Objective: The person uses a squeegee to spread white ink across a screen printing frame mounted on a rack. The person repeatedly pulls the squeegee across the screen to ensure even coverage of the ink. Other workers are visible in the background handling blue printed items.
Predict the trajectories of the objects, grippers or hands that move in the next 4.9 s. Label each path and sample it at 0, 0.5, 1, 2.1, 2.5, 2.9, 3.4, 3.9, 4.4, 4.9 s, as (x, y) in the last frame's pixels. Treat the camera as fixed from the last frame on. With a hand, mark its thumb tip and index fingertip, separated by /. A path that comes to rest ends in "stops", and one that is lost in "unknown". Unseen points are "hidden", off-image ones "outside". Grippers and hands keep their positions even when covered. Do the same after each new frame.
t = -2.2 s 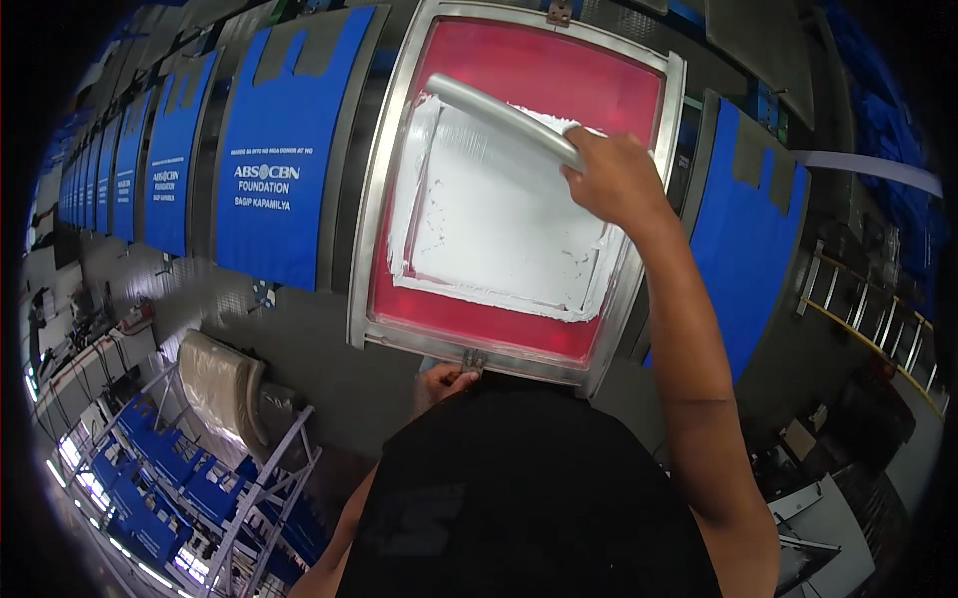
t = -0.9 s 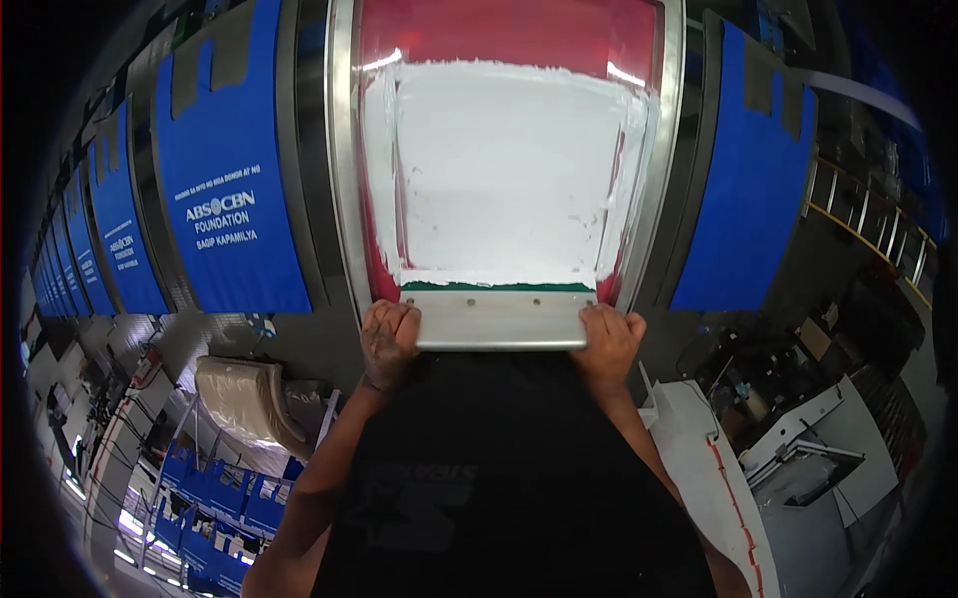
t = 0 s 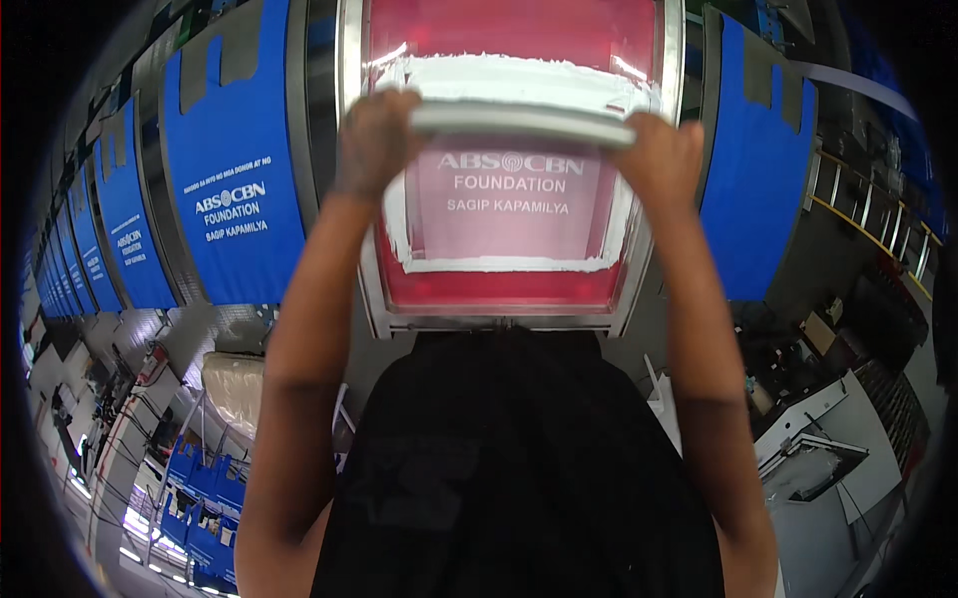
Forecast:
metal squeegee with green blade: (519, 127) (515, 239) (525, 49) (491, 58) (498, 276) (605, 145) (649, 172) (786, 235) (783, 209) (784, 197)
aluminum screen printing frame with red mesh: (509, 152) (509, 152) (509, 152) (512, 163) (513, 149) (510, 152) (530, 171) (698, 207) (727, 190) (738, 187)
left hand: (435, 131)/(420, 115) (422, 245)/(420, 236) (424, 64)/(403, 30) (517, 346)/(501, 362) (518, 325)/(501, 338) (498, 322)/(474, 336) (367, 294)/(374, 305) (589, 268)/(556, 264) (606, 272)/(581, 270) (648, 312)/(632, 304)
right hand: (619, 151)/(631, 140) (608, 248)/(611, 240) (629, 87)/(642, 64) (587, 78)/(578, 49) (575, 294)/(560, 273) (631, 208)/(637, 192) (677, 199)/(659, 193) (792, 258)/(780, 246) (790, 232)/(777, 224) (792, 229)/(785, 217)

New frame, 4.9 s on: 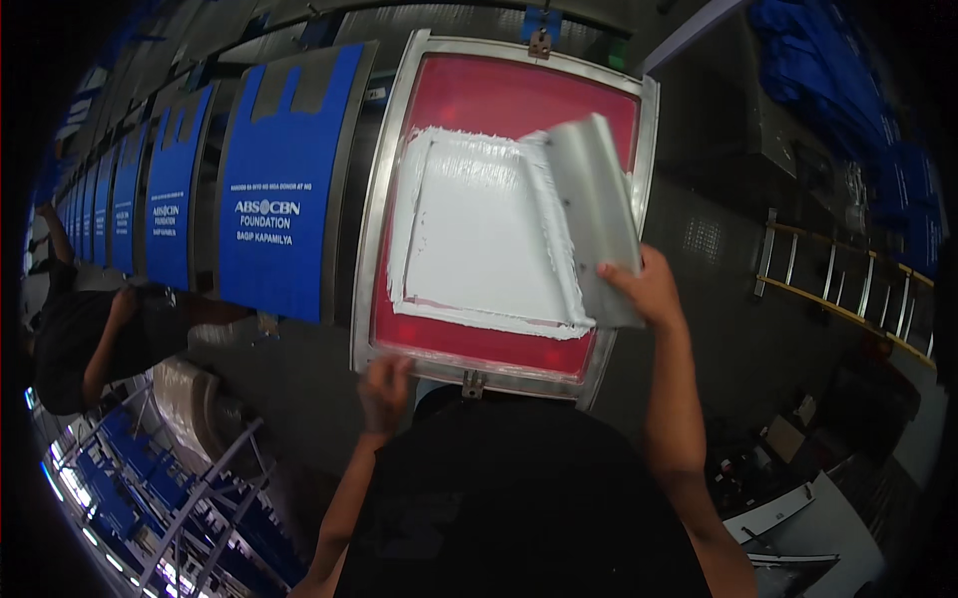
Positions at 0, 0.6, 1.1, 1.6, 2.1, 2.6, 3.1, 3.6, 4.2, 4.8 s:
metal squeegee with green blade: (590, 221) (478, 258) (490, 330) (495, 311) (487, 350) (511, 222) (524, 187) (522, 142) (505, 131) (487, 290)
left hand: (409, 362)/(397, 353) (478, 394)/(476, 400) (419, 325)/(414, 299) (415, 300)/(417, 289) (404, 330)/(407, 319) (428, 217)/(426, 201) (451, 180)/(446, 162) (453, 140)/(444, 91) (483, 398)/(480, 407) (491, 397)/(477, 411)
right hand: (603, 260)/(606, 251) (555, 288)/(535, 262) (565, 350)/(560, 329) (570, 326)/(577, 315) (568, 356)/(572, 345) (594, 250)/(604, 233) (601, 216)/(611, 203) (601, 170)/(612, 151) (563, 145)/(567, 123) (549, 314)/(539, 290)

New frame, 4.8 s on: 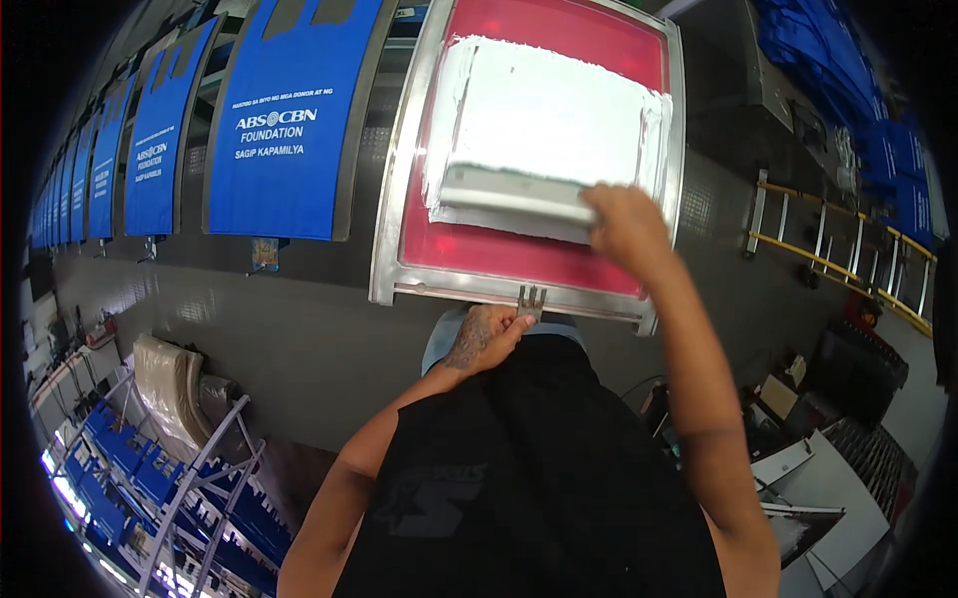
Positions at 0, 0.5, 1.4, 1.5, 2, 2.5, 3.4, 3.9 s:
metal squeegee with green blade: (531, 197) (550, 105) (566, 50) (566, 50) (577, 58) (740, 226) (772, 239) (797, 163)
aluminum screen printing frame with red mesh: (542, 144) (540, 139) (550, 135) (550, 135) (548, 158) (671, 285) (706, 290) (751, 215)
left hand: (532, 318)/(514, 338) (523, 313)/(502, 330) (484, 298)/(465, 290) (429, 231)/(404, 214) (384, 194)/(384, 220) (573, 272)/(555, 247) (634, 277)/(610, 245) (699, 208)/(674, 200)
right hand: (598, 220)/(588, 196) (610, 139)/(606, 123) (660, 112)/(672, 98) (673, 177)/(678, 179) (670, 269)/(645, 292) (697, 434)/(681, 419) (711, 432)/(692, 417) (775, 331)/(758, 326)

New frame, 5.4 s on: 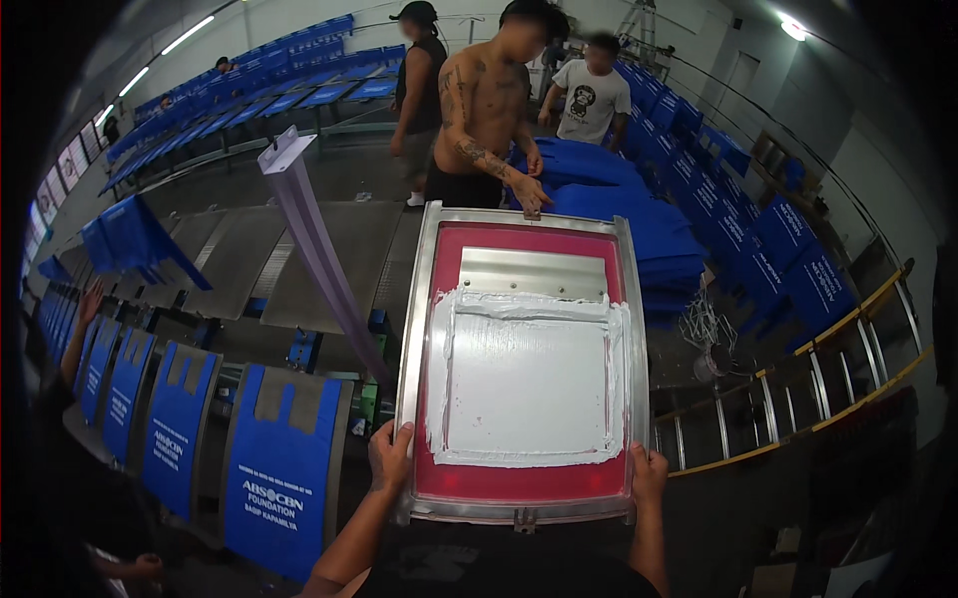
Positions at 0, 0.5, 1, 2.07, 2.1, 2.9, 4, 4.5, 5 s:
metal squeegee with green blade: (533, 277) (537, 340) (563, 358) (608, 373) (607, 373) (573, 417) (689, 432) (698, 435) (718, 440)
aluminum screen printing frame with red mesh: (525, 369) (539, 434) (559, 456) (586, 467) (584, 467) (546, 510) (661, 515) (673, 508) (680, 508)
left hand: (409, 425)/(410, 427) (431, 505)/(430, 507) (448, 527)/(443, 523) (468, 510)/(461, 509) (465, 511)/(459, 510) (421, 539)/(417, 537) (577, 561)/(555, 554) (602, 555)/(578, 547) (609, 542)/(589, 532)
right hand: (636, 445)/(634, 463) (648, 482)/(647, 502) (657, 507)/(657, 524) (673, 536)/(662, 550) (672, 538)/(661, 552) (643, 581)/outside (719, 558)/(702, 563) (729, 555)/(714, 559) (719, 570)/(706, 578)

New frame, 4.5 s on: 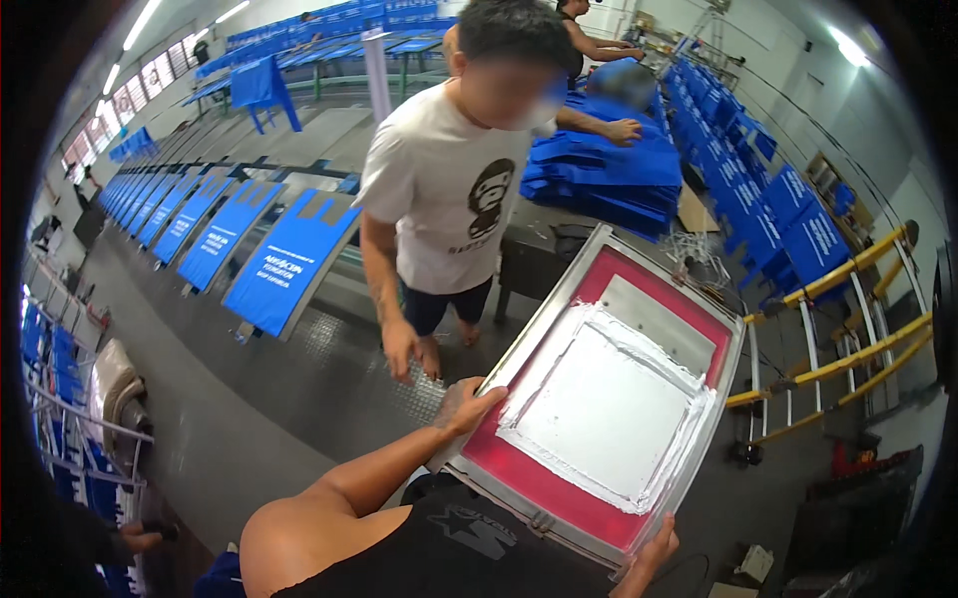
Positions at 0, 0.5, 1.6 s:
metal squeegee with green blade: (654, 329) (683, 352) (697, 380)
aluminum screen printing frame with red mesh: (611, 401) (624, 415) (633, 412)
left hand: (505, 390)/(492, 389) (522, 389)/(512, 386) (558, 342)/(546, 350)
right hand: (672, 514)/(653, 517) (656, 537)/(638, 545) (612, 549)/(591, 552)

